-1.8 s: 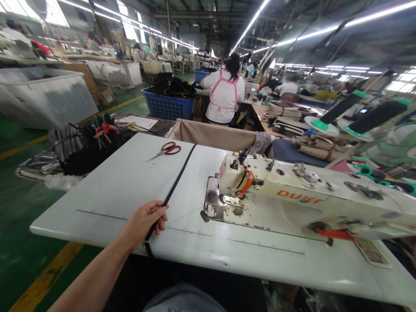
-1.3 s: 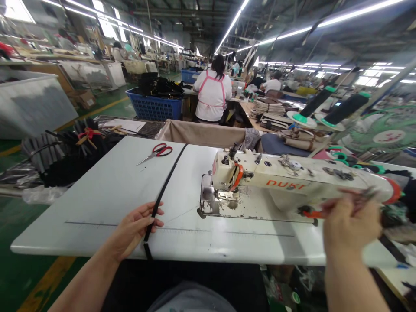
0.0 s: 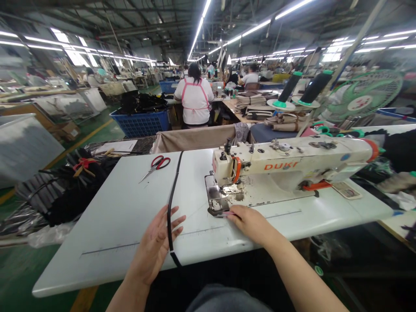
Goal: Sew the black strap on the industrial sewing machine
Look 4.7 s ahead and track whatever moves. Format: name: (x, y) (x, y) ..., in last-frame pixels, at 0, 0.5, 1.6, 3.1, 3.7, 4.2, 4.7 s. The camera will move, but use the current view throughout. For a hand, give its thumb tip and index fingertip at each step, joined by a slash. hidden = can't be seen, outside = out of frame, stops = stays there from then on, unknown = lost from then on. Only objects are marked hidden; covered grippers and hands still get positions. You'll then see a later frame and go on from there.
black strap: (170, 206) (197, 208) (226, 207) (225, 212) (229, 211) (227, 206) (225, 204)
pink thread snips: (225, 213) (265, 200) stops
left hand: (164, 224)/(169, 205) (185, 213)/(195, 195) (191, 213)/(196, 198) (219, 206)/(220, 194) (221, 225)/(214, 197) stops
right hand: (230, 213)/(232, 217) (222, 230)/(207, 229) (225, 216)/(221, 207) (223, 210)/(220, 203) (232, 241)/(228, 228) (229, 237)/(227, 225) (225, 223)/(224, 211)

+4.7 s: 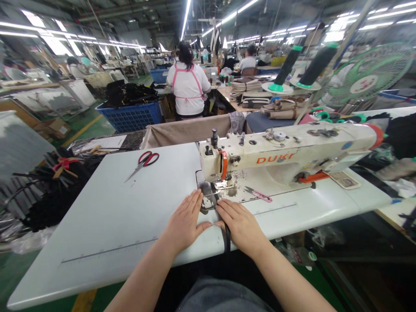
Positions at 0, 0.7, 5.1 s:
pink thread snips: (259, 195) (259, 195) (194, 215)
right hand: (217, 221)/(215, 208) (214, 214)/(213, 200) (197, 216)/(199, 216)

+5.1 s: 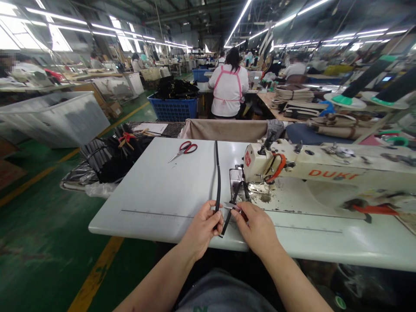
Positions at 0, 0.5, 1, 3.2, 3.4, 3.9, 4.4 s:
black strap: hidden hidden (220, 203) (214, 205) (196, 199) (252, 218) (256, 220)
pink thread snips: (233, 207) (229, 204) (232, 212) (244, 202) (278, 204) (314, 213) (314, 213)
right hand: (234, 210)/(234, 211) (232, 203)/(232, 210) (233, 211)/(235, 218) (246, 203)/(246, 210) (281, 206)/(277, 210) (264, 257)/(261, 265) (266, 280)/(261, 308)

